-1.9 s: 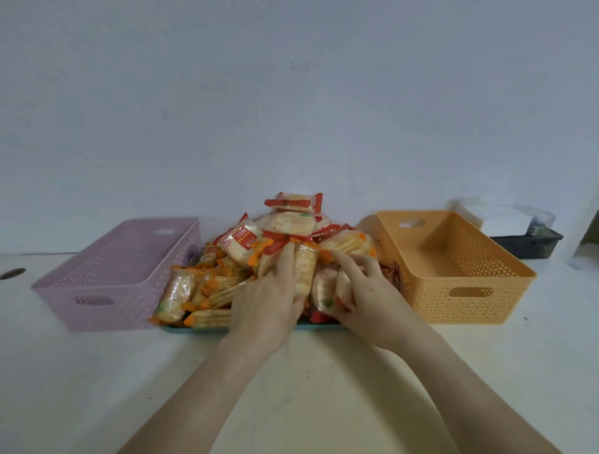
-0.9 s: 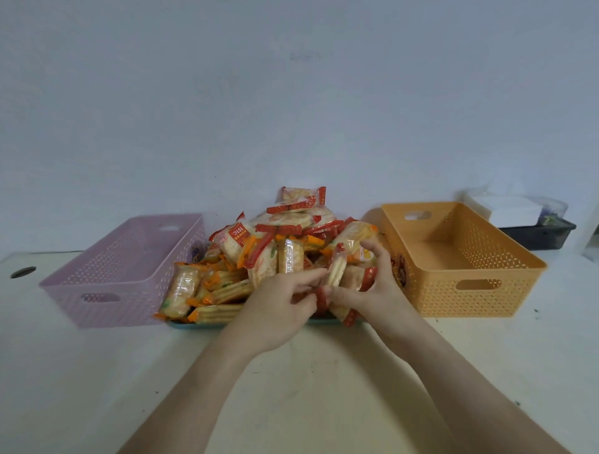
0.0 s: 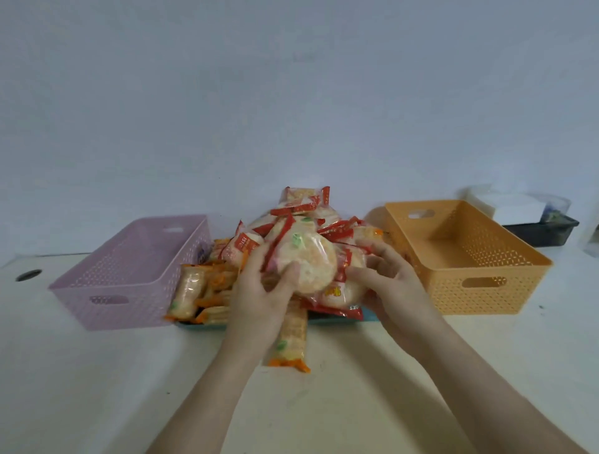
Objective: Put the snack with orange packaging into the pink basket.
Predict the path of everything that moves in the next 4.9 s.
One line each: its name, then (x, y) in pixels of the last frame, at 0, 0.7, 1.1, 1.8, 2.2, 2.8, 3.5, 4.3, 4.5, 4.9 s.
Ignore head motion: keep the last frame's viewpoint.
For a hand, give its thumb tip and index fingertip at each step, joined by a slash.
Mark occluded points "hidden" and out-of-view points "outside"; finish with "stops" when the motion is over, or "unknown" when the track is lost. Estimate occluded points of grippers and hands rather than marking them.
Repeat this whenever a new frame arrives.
small bunch of red-wrapped round rice crackers: (344, 284) (403, 252) (432, 236) (432, 236) (432, 236) (432, 236) (432, 236) hidden hidden hidden
red-wrapped round rice cracker: (302, 259) (305, 222) (289, 204) hidden hidden hidden hidden hidden hidden hidden
large bunch of red-wrapped round rice crackers: (304, 208) (304, 208) (311, 207) (286, 216) (287, 196) (304, 215) (305, 199) (443, 247) stops
left hand: (299, 264)/(286, 237) (330, 243)/(301, 188) (303, 216)/(294, 191) (286, 193)/(274, 206) (269, 175)/(275, 185) (273, 206)/(272, 194) (295, 178)/(290, 173) (437, 221)/(438, 191) (459, 251)/(460, 246) (345, 376)/(350, 292)
right hand: (346, 269)/(348, 244) (408, 219)/(425, 179) (337, 209)/(345, 200) (291, 234)/(304, 209) (301, 211)/(307, 185) (330, 212)/(338, 207) (317, 198)/(317, 187) (478, 234)/(494, 174) (455, 232)/(442, 206) (358, 316)/(347, 253)

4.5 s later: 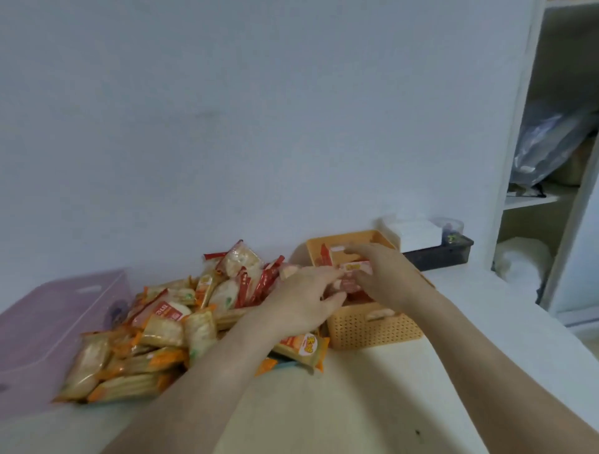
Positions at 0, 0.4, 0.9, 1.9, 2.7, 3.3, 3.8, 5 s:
bunch of orange snack packets: (225, 332) (225, 332) (203, 339) (204, 309) (39, 330) (11, 352) (11, 352) hidden
bunch of orange snack packets: (112, 367) (112, 367) (112, 367) (112, 367) (112, 367) (112, 367) (147, 350) (27, 336)
left hand: (348, 290)/(352, 283) (241, 441)/(251, 344) (185, 359)/(178, 308) (172, 300)/(173, 292) outside/(9, 295) outside/(72, 412) (127, 359)/(116, 335) outside
right hand: (351, 269)/(339, 244) (260, 369)/(252, 301) (250, 337)/(277, 285) (234, 305)/(251, 281) (39, 253)/(80, 262) (105, 446)/(119, 401) (127, 340)/(156, 333) (27, 278)/(46, 279)

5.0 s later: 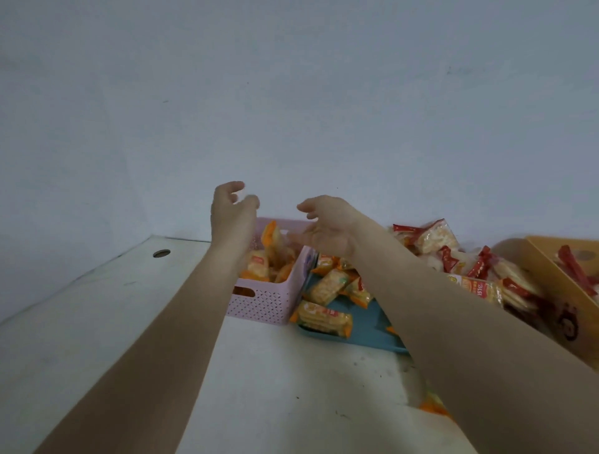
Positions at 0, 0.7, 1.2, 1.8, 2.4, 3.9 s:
small bunch of orange snack packets: (327, 301) (345, 311) (327, 308) (291, 211) (273, 255) (273, 255)
bunch of orange snack packets: hidden hidden hidden hidden (413, 325) (393, 306)
left hand: (251, 200)/(247, 184) (359, 324)/(334, 289) (341, 322)/(332, 295) (290, 209)/(294, 197) (371, 303)/(380, 303) (389, 307)/(386, 300)
right hand: (295, 210)/(294, 214) (351, 308)/(333, 279) (352, 314)/(330, 287) (295, 221)/(301, 202) (391, 281)/(381, 251) (407, 287)/(397, 297)

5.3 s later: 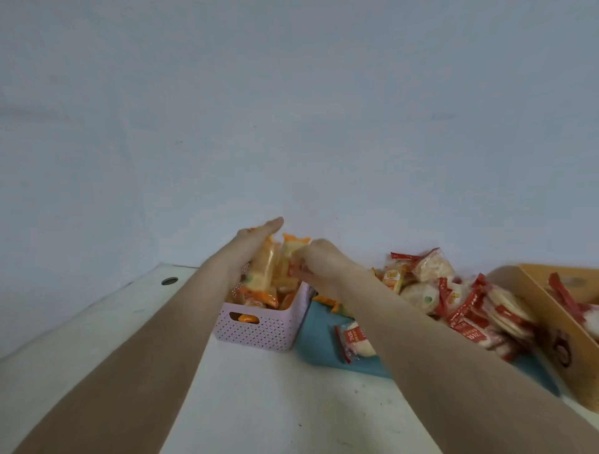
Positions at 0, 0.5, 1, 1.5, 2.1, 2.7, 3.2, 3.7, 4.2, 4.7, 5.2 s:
pink perforated basket: (264, 304) (262, 297) (356, 297) (443, 372) (430, 360) stops
bunch of orange snack packets: (275, 264) (276, 281) hidden hidden hidden hidden hidden hidden hidden hidden hidden
orange snack packet: hidden hidden (395, 299) (395, 299) (468, 396) (464, 385) (479, 405) (493, 399) (493, 399) (489, 404) (499, 412)
orange snack packet: hidden hidden (342, 307) (342, 307) (369, 342) (397, 377) (409, 378) (415, 374) (423, 386) (426, 393) (426, 394)
orange snack packet: hidden hidden hidden hidden hidden hidden hidden (462, 371) (462, 371) (462, 371) (450, 365)
left hand: (283, 210)/(270, 236) (224, 280)/(224, 271) (306, 277)/(313, 263) (434, 370)/(381, 358) (416, 364)/(405, 320) (408, 390)/(422, 372) (454, 398)/(442, 401) (463, 397)/(442, 387) (451, 368)/(418, 386) (453, 376)/(413, 394) (445, 347)/(409, 358)
right hand: (290, 258)/(287, 262) (293, 299)/(289, 306) (425, 304)/(423, 307) (510, 386)/(492, 318) (481, 392)/(453, 381) (458, 380)/(447, 367) (436, 366)/(433, 375) (487, 367)/(456, 342) (460, 349)/(467, 348) (473, 409)/(476, 413) (462, 349)/(445, 324)

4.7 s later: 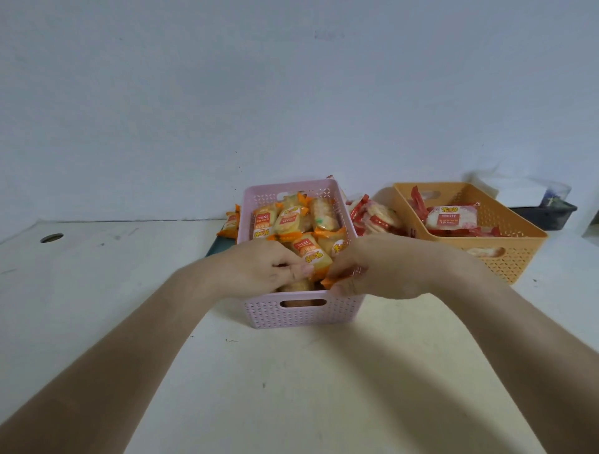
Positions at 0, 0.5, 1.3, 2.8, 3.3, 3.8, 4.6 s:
orange snack packet: (312, 255) (311, 257) (314, 247) (316, 256) (312, 263) (313, 260) (311, 269)
orange snack packet: hidden hidden hidden (284, 258) (283, 237) (277, 268) (272, 272)
left hand: (314, 264)/(279, 283) (312, 245)/(287, 262) (304, 275)/(305, 250) (282, 254)/(302, 224) (298, 249)/(297, 209) (299, 281)/(288, 271) (281, 287)/(292, 277)
right hand: (324, 285)/(332, 291) (326, 245)/(317, 228) (313, 238)/(318, 203) (306, 261)/(304, 254) (294, 276)/(306, 249) (300, 260)/(308, 252) (292, 270)/(300, 263)

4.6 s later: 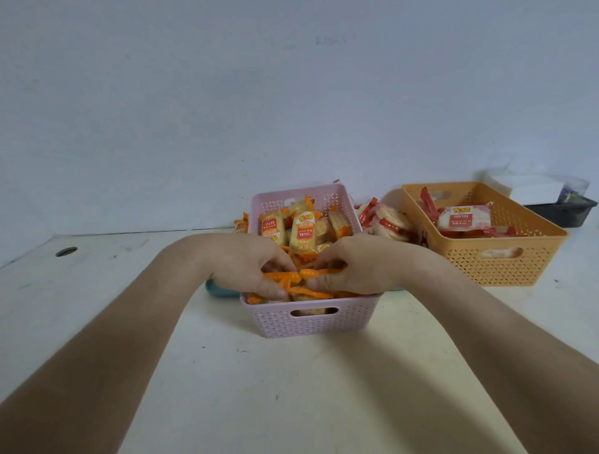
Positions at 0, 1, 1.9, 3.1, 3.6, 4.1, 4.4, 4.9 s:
orange snack packet: (303, 233) (303, 205) (320, 228) (363, 195) (347, 228) (344, 256) stops
left hand: (291, 296)/(302, 284) (315, 264)/(298, 261) (316, 252)/(322, 228) (362, 267)/(371, 244) (359, 260)/(329, 278) (327, 262)/(322, 263) (323, 263)/(333, 257) (298, 265)/(317, 255)
right hand: (302, 278)/(310, 270) (318, 239)/(320, 230) (321, 250)/(323, 216) (354, 197)/(346, 191) (338, 239)/(324, 244) (333, 267)/(327, 260) (331, 270)/(326, 257) (343, 242)/(334, 241)

